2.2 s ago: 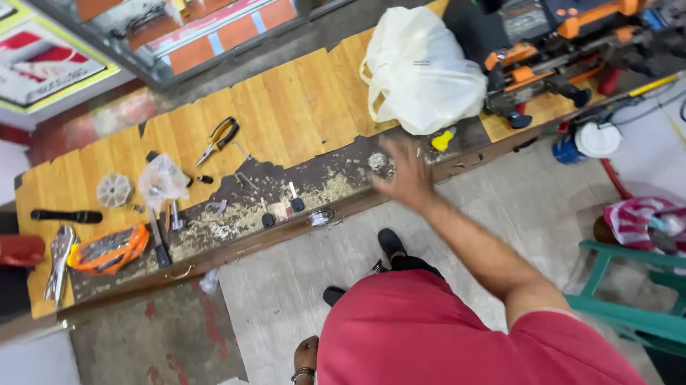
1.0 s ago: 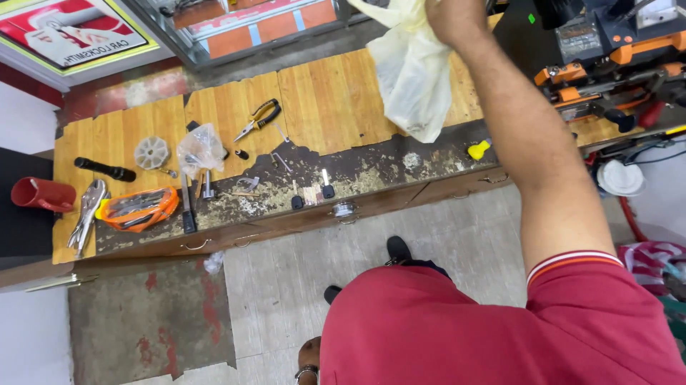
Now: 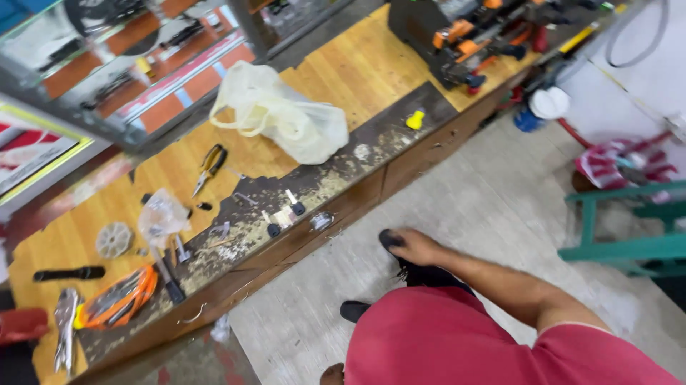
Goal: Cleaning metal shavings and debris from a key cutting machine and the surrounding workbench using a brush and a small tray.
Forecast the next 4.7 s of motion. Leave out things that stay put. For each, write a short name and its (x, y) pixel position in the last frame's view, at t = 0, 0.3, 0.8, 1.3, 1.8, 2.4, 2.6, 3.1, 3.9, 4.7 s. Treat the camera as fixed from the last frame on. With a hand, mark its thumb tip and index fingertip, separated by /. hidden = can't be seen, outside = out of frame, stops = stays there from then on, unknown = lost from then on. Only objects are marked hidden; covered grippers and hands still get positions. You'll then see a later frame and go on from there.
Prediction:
yellow-handled paintbrush: hidden hidden (616, 12) (616, 12) (616, 12) (610, 12) (620, 15) (634, 102) outside (653, 10)
left hand: (341, 363)/(343, 365) (336, 338)/(338, 341) (420, 325)/(425, 327) (456, 237)/(459, 239) (488, 146)/(478, 153) (542, 188)/(539, 201) (563, 162)/(557, 171) (560, 168)/(557, 176) (564, 185)/(561, 190) (552, 176)/(551, 182)
right hand: (388, 248)/(384, 237) (514, 308)/(527, 326) (534, 242)/(527, 246) (596, 186)/(586, 193) (622, 64)/(613, 74) (597, 20)/(590, 20) (606, 32)/(602, 30) (632, 108)/(633, 123) outside (645, 24)/(631, 34)

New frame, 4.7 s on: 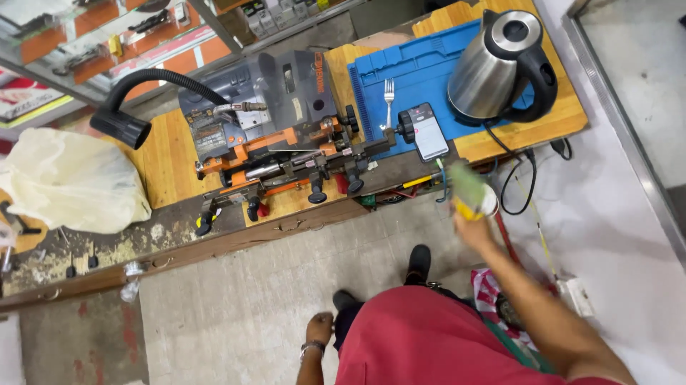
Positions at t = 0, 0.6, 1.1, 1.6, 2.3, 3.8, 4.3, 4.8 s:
yellow-handled paintbrush: (466, 199) (419, 221) (411, 210) (427, 251) (367, 257) (457, 147) (466, 153) (395, 280)
small red tray of shavings: hidden hidden hidden (398, 244) (335, 266) (294, 299) (278, 316) (272, 306)
left hand: (332, 314)/(336, 318) (305, 336)/(306, 347) unknown
right hand: (456, 210)/(450, 210) (407, 216)/(404, 223) (412, 201)/(412, 200) (411, 249)/(411, 253) (354, 271)/(360, 276) (445, 165)/(444, 145) (453, 172)/(447, 153) (394, 292)/(397, 284)

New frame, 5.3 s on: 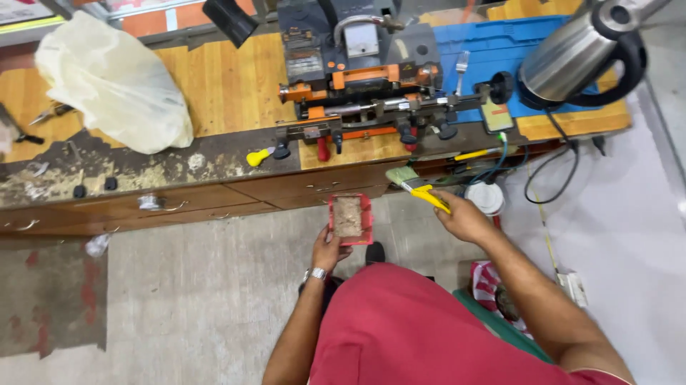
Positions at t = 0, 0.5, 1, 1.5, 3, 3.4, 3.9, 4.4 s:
yellow-handled paintbrush: (418, 188) (379, 155) (353, 168) (296, 176) (338, 178) (354, 172) (366, 148) (310, 173)
small red tray of shavings: (350, 218) (335, 197) (311, 200) (306, 202) (325, 200) (323, 198) (321, 200) (312, 204)
left hand: (341, 238)/(330, 224) (325, 212)/(318, 202) (299, 215)/(296, 205) (296, 215)/(295, 205) (316, 213)/(313, 202) (311, 214)/(309, 204) (307, 215)/(304, 205) (299, 220)/(296, 208)
right hand: (436, 212)/(431, 194) (380, 178)/(386, 160) (364, 182)/(368, 169) (309, 194)/(310, 179) (347, 189)/(349, 179) (363, 194)/(367, 175) (370, 175)/(376, 157) (324, 199)/(325, 177)

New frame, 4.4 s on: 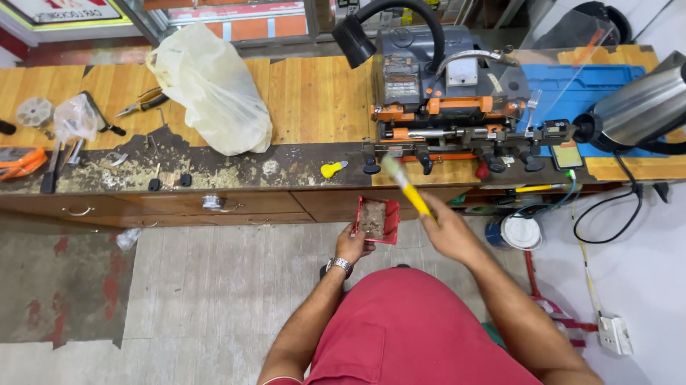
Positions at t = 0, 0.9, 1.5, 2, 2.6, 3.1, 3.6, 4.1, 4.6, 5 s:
yellow-handled paintbrush: (407, 189) (388, 176) (428, 139) (413, 133) (450, 135) (460, 132) (422, 126) (387, 133) (362, 125) (378, 127)
small red tray of shavings: (376, 219) (367, 214) (364, 217) (362, 219) (281, 168) (275, 157) stops
left hand: (364, 233)/(357, 221) (355, 228)/(348, 219) (351, 233)/(345, 224) (349, 236)/(343, 225) (269, 182)/(270, 178) (312, 173)/(301, 160) (388, 167)/(353, 132) (384, 167)/(339, 134) (381, 167)/(334, 135) (379, 167)/(332, 136)
right hand: (422, 215)/(419, 194) (397, 196)/(396, 191) (444, 166)/(445, 153) (431, 143)/(440, 142) (471, 154)/(479, 137) (486, 147)/(485, 130) (437, 126)/(444, 123) (405, 140)/(414, 137) (385, 139)/(390, 134) (406, 132)/(404, 134)

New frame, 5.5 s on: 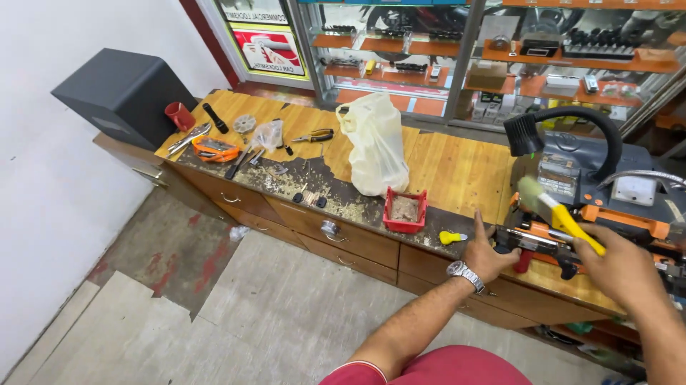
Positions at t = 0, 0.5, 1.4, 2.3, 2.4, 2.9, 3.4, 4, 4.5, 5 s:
yellow-handled paintbrush: (557, 214) (581, 279) (561, 269) (556, 269) (553, 269) (550, 274) (557, 280) (551, 280) (547, 279) (544, 281)
left hand: (519, 251)/(475, 207) (522, 251)/(489, 212) (492, 271)/(464, 242) (464, 282)/(454, 260) (462, 281)/(452, 259) (459, 283)/(450, 262) (465, 287)/(456, 264) (463, 291)/(454, 269) (461, 290)/(452, 268) (251, 158)/(281, 149)
right hand: (576, 240)/(585, 228) (586, 315)/(574, 301) (571, 306)/(562, 304) (565, 306)/(556, 307) (562, 307)/(553, 305) (561, 311)/(551, 306) (566, 319)/(557, 315) (561, 316)/(551, 311) (558, 317)/(548, 304) (554, 319)/(544, 318)

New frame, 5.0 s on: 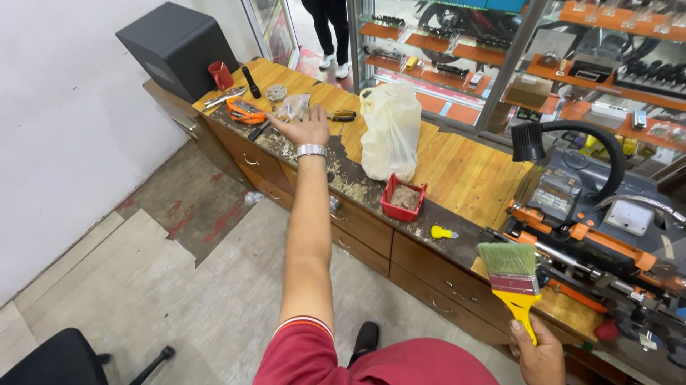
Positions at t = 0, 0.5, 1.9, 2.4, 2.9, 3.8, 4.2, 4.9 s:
yellow-handled paintbrush: (514, 287) (507, 283) (487, 319) (478, 331) (466, 319) (503, 240) (535, 195) (528, 197)
small red tray of shavings: (403, 198) (403, 198) (403, 198) (403, 198) (403, 198) (400, 201) (403, 202) (385, 229)
small yellow tool: (443, 232) (443, 232) (443, 232) (446, 231) (397, 232) (350, 187) stops
left hand: (266, 115)/(297, 116) (263, 115)/(288, 121) (386, 220)/(383, 227) (447, 233)/(437, 230) (405, 240)/(394, 233) (381, 205)/(378, 208) (390, 203)/(386, 201) (367, 236)/(373, 229)
right hand: (514, 322)/(506, 321) (509, 318)/(503, 306) (499, 353)/(493, 343) (488, 362)/(483, 360) (474, 348)/(472, 346) (512, 268)/(514, 261) (540, 223)/(545, 232) (545, 213)/(552, 214)

